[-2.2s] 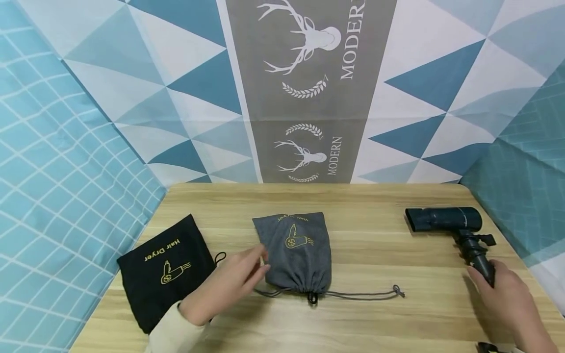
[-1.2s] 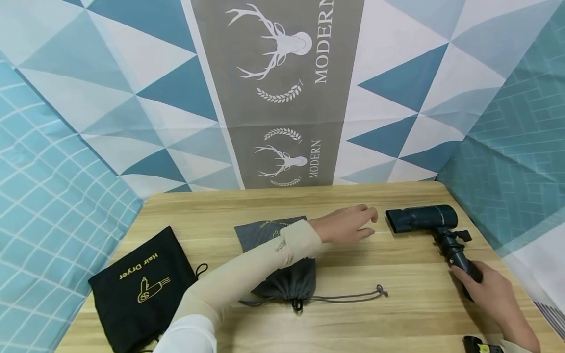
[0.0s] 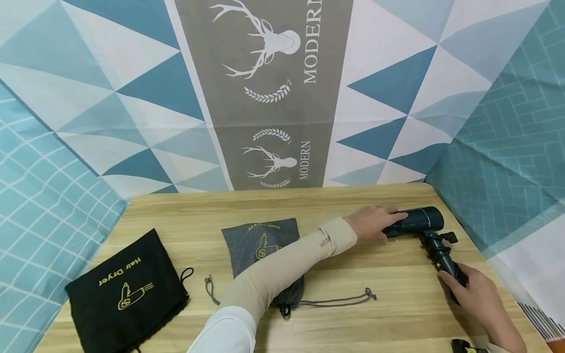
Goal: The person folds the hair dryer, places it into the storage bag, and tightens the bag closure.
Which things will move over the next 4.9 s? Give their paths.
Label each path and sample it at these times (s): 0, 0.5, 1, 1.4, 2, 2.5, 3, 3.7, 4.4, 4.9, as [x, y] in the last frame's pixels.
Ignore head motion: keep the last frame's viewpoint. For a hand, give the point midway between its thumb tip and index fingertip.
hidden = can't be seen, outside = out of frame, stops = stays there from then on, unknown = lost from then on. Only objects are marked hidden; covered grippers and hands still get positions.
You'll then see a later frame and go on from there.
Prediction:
dark teal folding hair dryer: [423, 227] [422, 227] [424, 225] [422, 220] [406, 219] [395, 221] [374, 224] [365, 228] [349, 241] [339, 251]
left hand: [397, 231] [405, 224] [406, 220] [404, 216] [384, 213] [373, 217] [365, 214] [355, 214] [339, 231] [327, 239]
right hand: [447, 269] [446, 269] [449, 266] [450, 264] [439, 262] [431, 260] [413, 260] [411, 271] [400, 274] [389, 278]

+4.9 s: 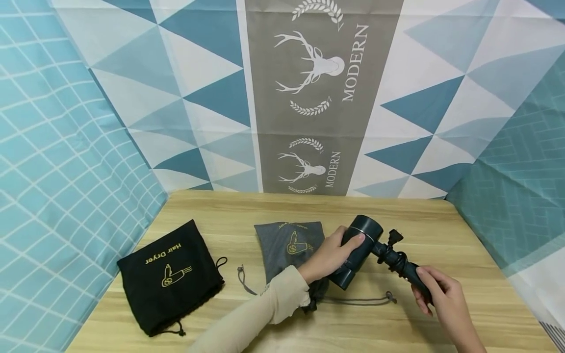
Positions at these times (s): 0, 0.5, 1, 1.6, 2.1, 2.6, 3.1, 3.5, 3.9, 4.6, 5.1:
dark teal folding hair dryer: [367, 249] [358, 255] [345, 264] [322, 272] [310, 275] [302, 278] [299, 280] [298, 280] [299, 281] [300, 286] [300, 289]
left hand: [357, 237] [347, 241] [333, 248] [308, 256] [294, 259] [282, 261] [278, 265] [279, 265] [278, 267] [282, 269] [284, 269]
right hand: [413, 276] [405, 278] [392, 283] [371, 289] [363, 288] [358, 288] [353, 290] [353, 290] [353, 289] [347, 295] [342, 304]

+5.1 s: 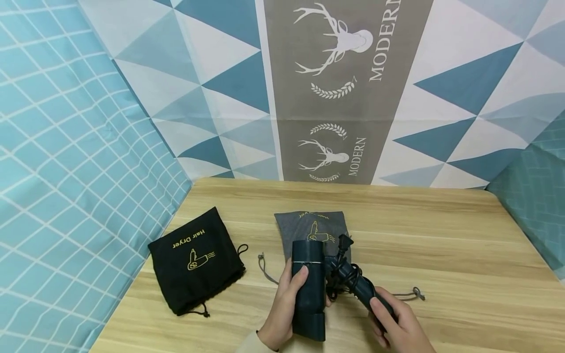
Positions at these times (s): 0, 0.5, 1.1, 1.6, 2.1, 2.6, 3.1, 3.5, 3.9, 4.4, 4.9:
left hand: [303, 261] [302, 263] [302, 263] [300, 263] [297, 262] [295, 263] [294, 264] [291, 264] [290, 265] [287, 265] [293, 259]
right hand: [365, 300] [361, 301] [360, 301] [359, 299] [355, 298] [353, 299] [348, 299] [349, 301] [344, 303] [340, 306] [339, 298]

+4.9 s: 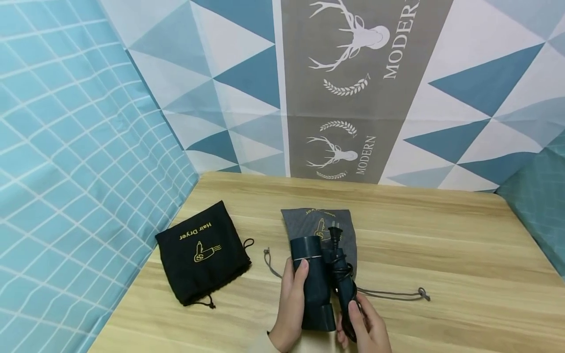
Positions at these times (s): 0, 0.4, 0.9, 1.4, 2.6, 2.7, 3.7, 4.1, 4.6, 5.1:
dark teal folding hair dryer: [322, 280] [330, 277] [328, 281] [320, 289] [307, 302] [306, 302] [307, 310] [310, 309] [307, 290] [301, 300]
black drawstring storage bag: [203, 252] [203, 252] [203, 252] [203, 248] [220, 240] [222, 240] [269, 239] [263, 242] [252, 242] [252, 247]
left hand: [300, 255] [306, 263] [274, 263] [206, 280] [219, 234] [221, 232] [263, 232] [262, 250] [256, 252] [257, 247]
right hand: [345, 297] [354, 293] [354, 294] [346, 302] [335, 306] [334, 307] [335, 308] [341, 304] [335, 282] [330, 281]

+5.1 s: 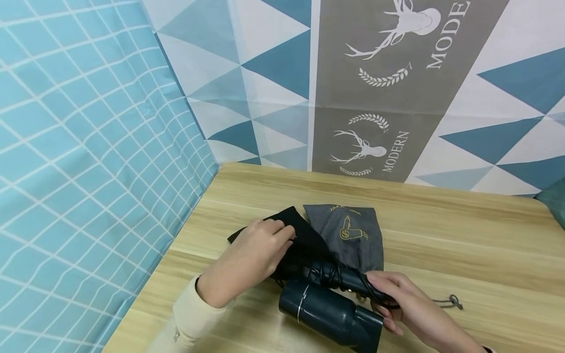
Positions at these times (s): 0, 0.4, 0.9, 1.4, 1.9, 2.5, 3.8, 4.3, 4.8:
dark teal folding hair dryer: [331, 302] [331, 286] [336, 268] [328, 275] [322, 282] [310, 269] [297, 268] [300, 252] [295, 263]
black drawstring storage bag: [284, 244] [283, 242] [280, 234] [276, 238] [269, 237] [261, 231] [273, 235] [288, 230] [282, 236]
left hand: [286, 244] [289, 253] [283, 247] [281, 242] [283, 240] [277, 233] [283, 229] [282, 228] [291, 235]
right hand: [363, 285] [367, 271] [370, 262] [362, 271] [355, 276] [335, 277] [326, 274] [324, 265] [312, 265]

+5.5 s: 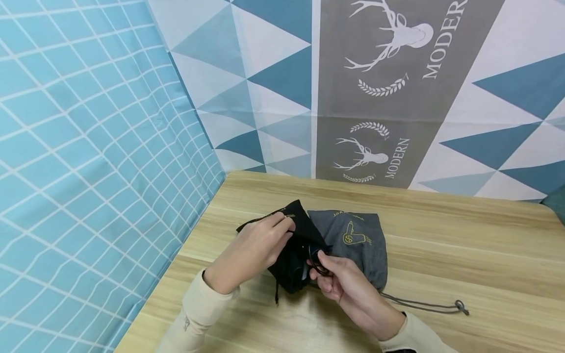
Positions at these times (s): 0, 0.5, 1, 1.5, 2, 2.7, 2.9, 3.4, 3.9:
black drawstring storage bag: [286, 242] [284, 243] [294, 242] [292, 234] [285, 232] [295, 239] [295, 242] [296, 244] [298, 249]
left hand: [288, 235] [290, 241] [289, 240] [291, 239] [299, 252] [300, 266] [301, 271] [310, 286] [271, 317]
right hand: [309, 260] [307, 256] [300, 249] [297, 244] [302, 250] [303, 269] [306, 285] [338, 277] [335, 257]

